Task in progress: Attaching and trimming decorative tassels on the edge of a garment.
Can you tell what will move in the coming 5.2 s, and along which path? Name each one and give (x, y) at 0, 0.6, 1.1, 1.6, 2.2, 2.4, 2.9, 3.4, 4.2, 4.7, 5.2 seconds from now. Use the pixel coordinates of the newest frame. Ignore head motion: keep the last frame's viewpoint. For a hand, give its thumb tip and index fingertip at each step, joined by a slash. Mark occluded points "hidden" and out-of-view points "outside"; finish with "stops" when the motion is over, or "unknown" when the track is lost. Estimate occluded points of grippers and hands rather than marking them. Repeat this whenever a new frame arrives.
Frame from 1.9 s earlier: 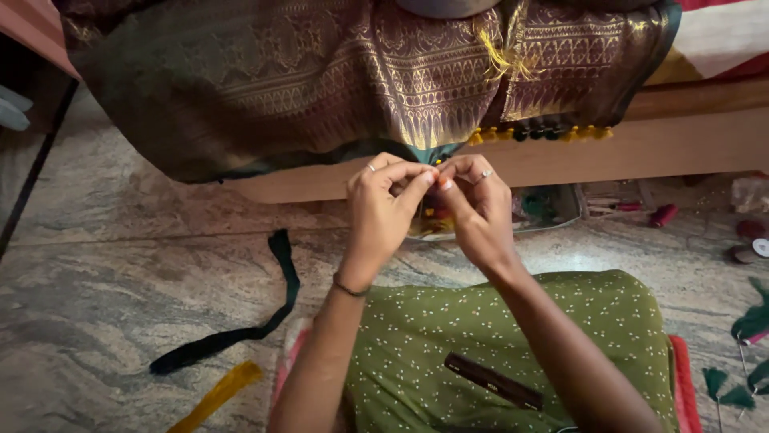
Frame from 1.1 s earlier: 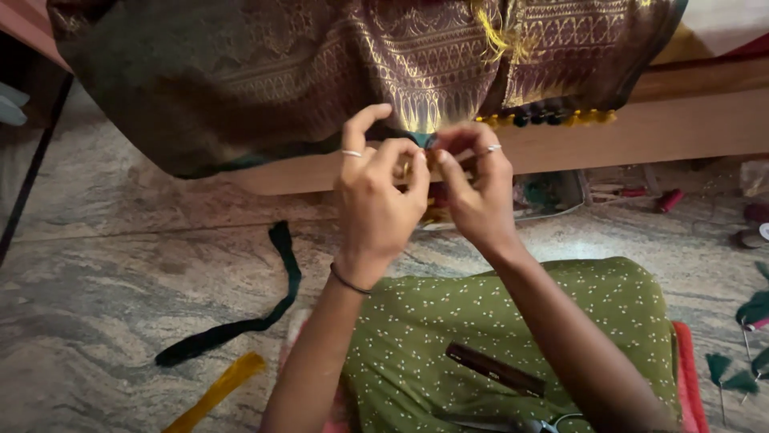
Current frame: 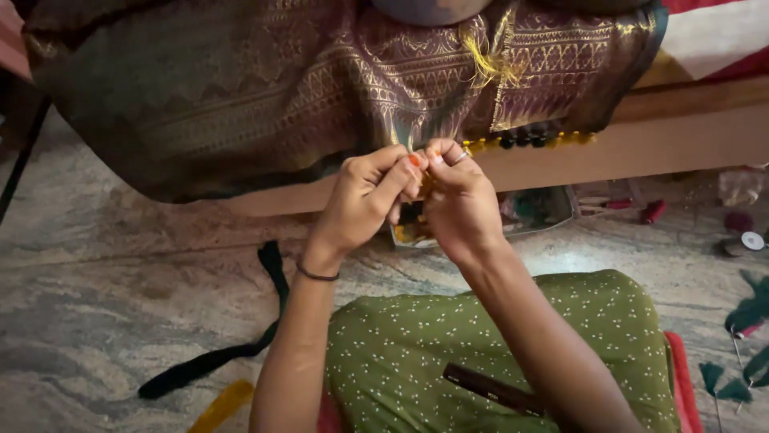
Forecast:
maroon and gold saree: (336, 87) (353, 86) (360, 95) (352, 103) (347, 104) (344, 105) (340, 99) (333, 96) (333, 103) stops
black-handled scissors: outside outside outside (573, 384) (529, 277) (523, 268) (512, 262) (557, 219) (532, 206) (544, 210) (531, 206)
sewing needle: (409, 187) (398, 170) (377, 170) hidden hidden hidden hidden (401, 210) (394, 214) stops
yellow thread tassel: (425, 183) (410, 169) (409, 171) (407, 171) (405, 175) (403, 175) (403, 171) (396, 173) stops
left hand: (407, 158)/(421, 178) (398, 178)/(399, 157) (404, 178)/(403, 187) (391, 187)/(393, 186) (389, 194)/(391, 193) (391, 195)/(393, 194) (394, 194)/(397, 194) (410, 223)/(411, 213) (393, 228)/(399, 222) stops
right hand: (434, 153)/(432, 151) (457, 265)/(458, 264) outside (575, 405)/(582, 396) (561, 319)/(550, 311) (548, 312)/(545, 312) (538, 307)/(542, 308) (615, 242)/(621, 220) (615, 210)/(587, 185) (632, 227)/(604, 194) (612, 212)/(593, 185)

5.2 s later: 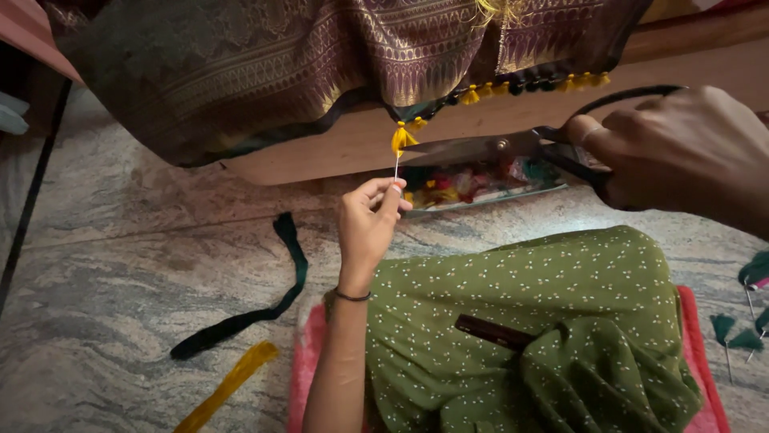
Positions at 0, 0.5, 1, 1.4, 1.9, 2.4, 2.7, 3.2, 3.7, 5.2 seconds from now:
maroon and gold saree: (327, 58) (337, 59) (260, 113) (260, 113) (334, 49) (311, 43) (311, 47) (315, 43) (315, 51) (312, 44)
black-handled scissors: (526, 144) (519, 149) (597, 376) (573, 396) (573, 396) (573, 396) (573, 396) (573, 396) (584, 389) (562, 195)
dark brown comb: (495, 333) (495, 333) (495, 333) (526, 325) (458, 255) (443, 130) (443, 121) (513, 325) stops
sewing needle: (396, 170) (406, 177) (525, 300) (514, 318) (501, 341) stops
yellow thread tassel: (401, 138) (410, 147) (418, 116) (418, 116) (397, 143) (404, 149) (402, 154) (402, 137) (396, 136) (391, 137)
left hand: (397, 185)/(403, 183) (400, 191)/(402, 189) (498, 301)/(501, 304) (524, 257)/(518, 251) (384, 117)/(396, 114) (395, 124)/(404, 130) (394, 125)/(403, 134) (396, 131)/(399, 128) (375, 127)/(382, 113) (391, 146)/(406, 151)
right hand: (614, 156)/(595, 130) (592, 135)/(582, 126) (651, 414)/(635, 388) (564, 365)/(568, 367) (467, 269)/(454, 253) (457, 150)/(435, 136) (473, 135)/(444, 127) (568, 328)/(541, 306) (641, 403)/(613, 363) (591, 256)/(611, 229)

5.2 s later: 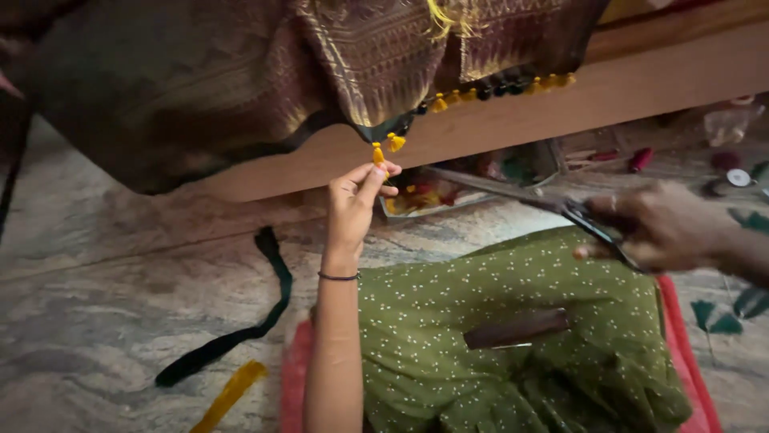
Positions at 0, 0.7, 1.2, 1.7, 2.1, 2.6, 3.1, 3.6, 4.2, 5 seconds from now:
maroon and gold saree: (294, 70) (290, 73) (287, 76) (292, 86) (292, 86) (292, 86) (305, 67) (297, 72) (303, 65) (309, 62)
black-handled scissors: (553, 203) (481, 159) (483, 162) (579, 312) (552, 405) (576, 379) stops
yellow thread tassel: (379, 155) (375, 157) (378, 157) (364, 153) (364, 153) (364, 153) (366, 145) (373, 145) (377, 140) (381, 148)
left hand: (380, 165)/(395, 168) (376, 172)/(391, 169) (378, 170)/(392, 171) (391, 193)/(402, 193) (395, 191)/(393, 194) (345, 169)/(351, 172) (338, 135)/(348, 131) (342, 139)/(343, 140) (377, 145)/(378, 141) (397, 141)/(410, 140)
right hand: (584, 259)/(599, 230) (516, 205)/(511, 162) (525, 207)/(531, 176) (582, 345)/(587, 338) (593, 432)/(579, 420) (425, 224)/(419, 211) (370, 152)/(367, 146) (377, 145)/(375, 140) (401, 139)/(409, 124) (575, 73)/(569, 75)

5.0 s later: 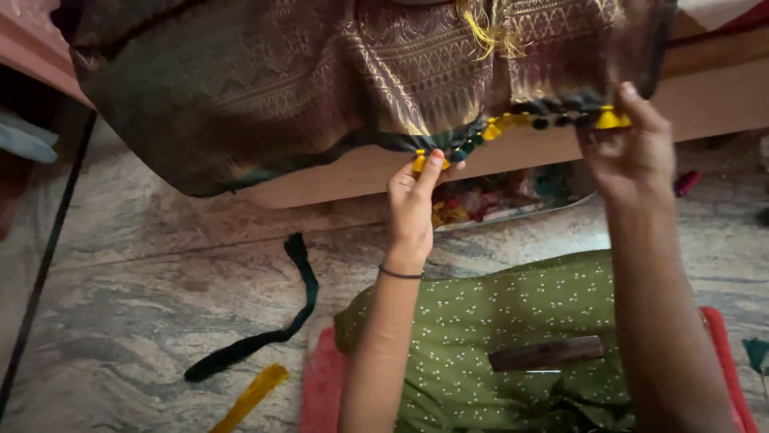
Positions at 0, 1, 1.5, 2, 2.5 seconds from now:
maroon and gold saree: (354, 78) (377, 56) (394, 65) (406, 66) (420, 55)
yellow thread tassel: (419, 161) (448, 147) (455, 148) (470, 149) (472, 121)
left hand: (436, 156)/(449, 155) (396, 137)/(409, 129) (451, 150)/(454, 142) (406, 159)/(455, 122) (409, 164)/(449, 146)
right hand: (626, 91)/(619, 92) (717, 64)/(712, 58) (727, 65)/(722, 59) (727, 68)/(717, 60) (707, 207)/(707, 206)

